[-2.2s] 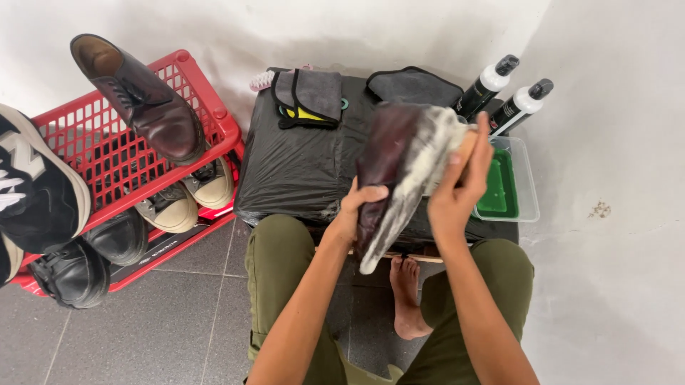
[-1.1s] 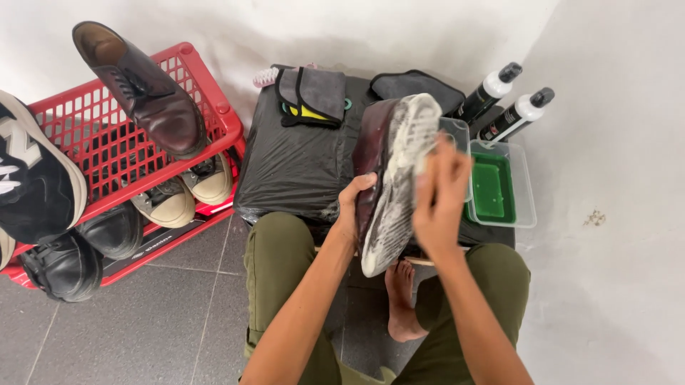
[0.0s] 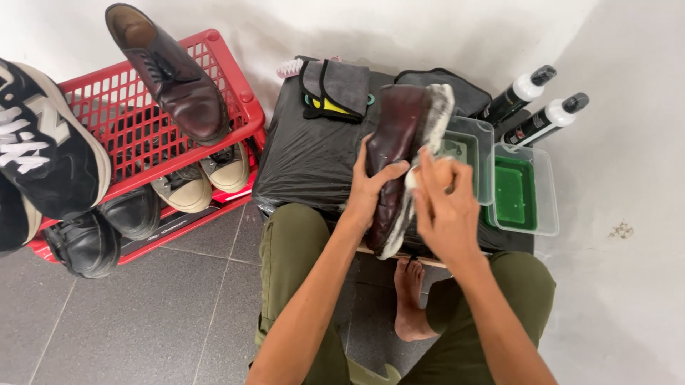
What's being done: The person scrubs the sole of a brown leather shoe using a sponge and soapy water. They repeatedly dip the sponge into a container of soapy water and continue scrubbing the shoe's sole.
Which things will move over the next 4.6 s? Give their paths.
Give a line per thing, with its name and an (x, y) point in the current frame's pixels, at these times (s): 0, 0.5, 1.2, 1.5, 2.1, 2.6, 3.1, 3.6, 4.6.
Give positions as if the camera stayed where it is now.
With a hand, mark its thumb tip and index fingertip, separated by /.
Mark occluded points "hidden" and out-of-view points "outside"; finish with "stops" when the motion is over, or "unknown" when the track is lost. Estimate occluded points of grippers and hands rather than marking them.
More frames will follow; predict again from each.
brown leather shoe: (405, 160) (414, 164) (385, 163) (383, 160) (387, 171) (440, 190) (429, 182) (431, 179) (424, 172)
wooden scrub brush: (433, 178) (438, 197) (434, 219) (433, 224) (446, 226) (527, 143) (497, 125) (475, 157) (468, 161)
left hand: (409, 162)/(384, 127) (425, 158)/(385, 129) (390, 139)/(356, 138) (391, 126)/(379, 138) (362, 149)/(411, 133) (418, 190)/(439, 196) (422, 185)/(421, 167) (444, 187)/(427, 145) (439, 168)/(406, 138)
right hand: (414, 188)/(422, 154) (431, 209)/(419, 179) (438, 230)/(422, 198) (427, 239)/(419, 202) (450, 233)/(472, 186) (543, 138)/(565, 83) (468, 140)/(479, 92) (455, 170)/(455, 134) (453, 176)/(447, 146)

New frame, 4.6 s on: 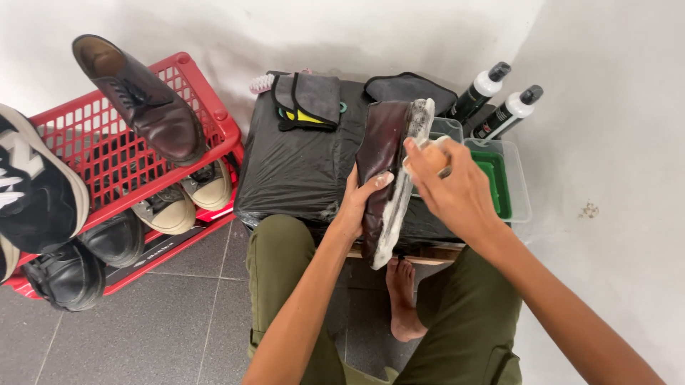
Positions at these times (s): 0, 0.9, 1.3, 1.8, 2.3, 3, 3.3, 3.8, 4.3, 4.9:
brown leather shoe: (391, 173) (401, 178) (376, 164) (356, 157) (341, 156) (373, 167) (405, 180) (426, 189) (404, 184) (409, 182)
wooden scrub brush: (430, 159) (453, 148) (415, 169) (395, 198) (385, 212) (411, 198) (435, 191) (490, 158) (446, 173) (473, 120)
left hand: (401, 168)/(373, 143) (408, 182)/(389, 145) (386, 161)/(377, 149) (359, 150)/(342, 136) (351, 136)/(334, 135) (372, 157)/(373, 151) (408, 188)/(392, 154) (425, 205)/(408, 158) (403, 188)/(389, 156) (414, 194)/(393, 149)
right hand: (418, 175)/(409, 147) (446, 158)/(456, 115) (408, 171)/(415, 134) (395, 198)/(398, 161) (389, 208)/(383, 172) (415, 191)/(421, 154) (438, 188)/(453, 155) (490, 161)/(529, 130) (439, 180)/(464, 142) (460, 123)/(468, 84)

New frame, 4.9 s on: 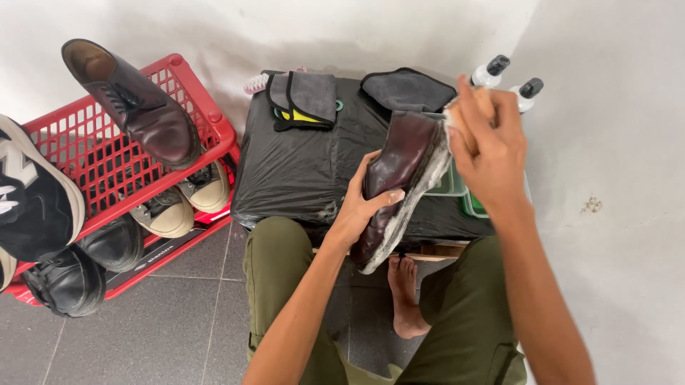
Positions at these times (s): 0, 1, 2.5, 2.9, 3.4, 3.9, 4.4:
brown leather shoe: (405, 182) (374, 168) (340, 159) (357, 158) (410, 191) (416, 195) (415, 194)
wooden scrub brush: (469, 118) (418, 164) (380, 212) (393, 199) (477, 166) (470, 186) (483, 169)
left hand: (409, 195)/(388, 148) (381, 172)/(382, 154) (341, 143)/(344, 138) (364, 143)/(338, 143) (401, 206)/(391, 164) (408, 212)/(402, 162) (413, 216)/(405, 159)
right hand: (456, 120)/(463, 80) (427, 139)/(431, 98) (377, 218)/(377, 181) (396, 194)/(397, 158) (493, 174)/(520, 137) (483, 199)/(511, 160) (501, 167)/(518, 135)

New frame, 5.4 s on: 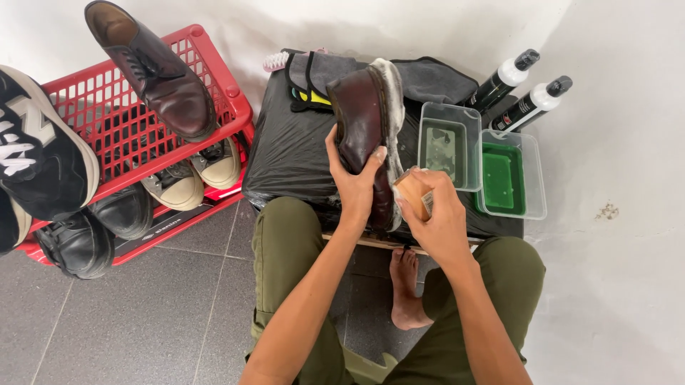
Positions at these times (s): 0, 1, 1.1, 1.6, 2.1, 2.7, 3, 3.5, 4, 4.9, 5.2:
brown leather shoe: (370, 139) (368, 138) (390, 151) (417, 171) (399, 164) (389, 156) (390, 157) (386, 158) (431, 180) (381, 144) (382, 153)
wooden scrub brush: (412, 194) (425, 195) (429, 194) (457, 177) (436, 178) (430, 190) (418, 193) (427, 183) (484, 186) (437, 153) (419, 157)
left hand: (386, 145)/(338, 121) (362, 141)/(367, 130) (392, 153)/(392, 138) (422, 167)/(404, 139) (397, 158)/(373, 149) (394, 149)/(375, 138) (396, 155)/(383, 141) (396, 160)/(391, 139) (431, 196)/(424, 149) (380, 122)/(382, 118) (377, 139)/(374, 132)
right hand: (399, 200)/(415, 170) (426, 190)/(429, 164) (428, 187)/(434, 164) (451, 175)/(467, 151) (427, 189)/(438, 149) (432, 200)/(434, 153) (418, 201)/(425, 162) (424, 185)/(434, 150) (481, 199)/(523, 168) (436, 149)/(452, 119) (417, 157)/(421, 129)

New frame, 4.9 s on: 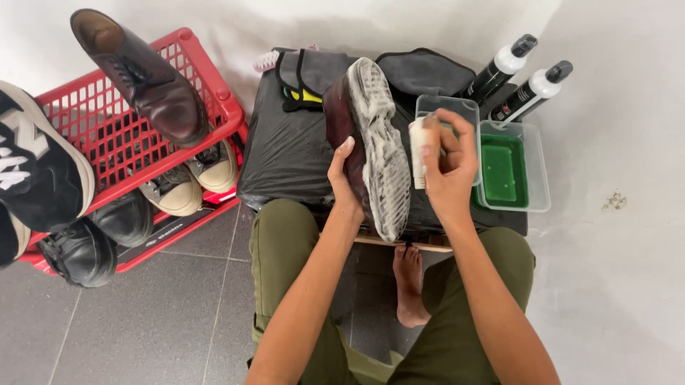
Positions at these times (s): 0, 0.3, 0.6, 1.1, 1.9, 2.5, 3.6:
brown leather shoe: (369, 145) (373, 154) (361, 151) (346, 149) (358, 152) (374, 158) (366, 153)
wooden scrub brush: (426, 152) (407, 158) (394, 163) (386, 178) (416, 181) (419, 173) (397, 179)
left hand: (365, 123)/(371, 119) (365, 141)/(365, 133) (360, 139)/(366, 134) (333, 127)/(354, 127) (331, 126)/(358, 132) (346, 130)/(374, 137) (353, 152)/(372, 146)
right hand: (425, 149)/(440, 117) (406, 158)/(408, 129) (385, 174)/(402, 132) (385, 185)/(383, 145) (421, 171)/(401, 134) (443, 153)/(426, 129) (403, 170)/(393, 148)

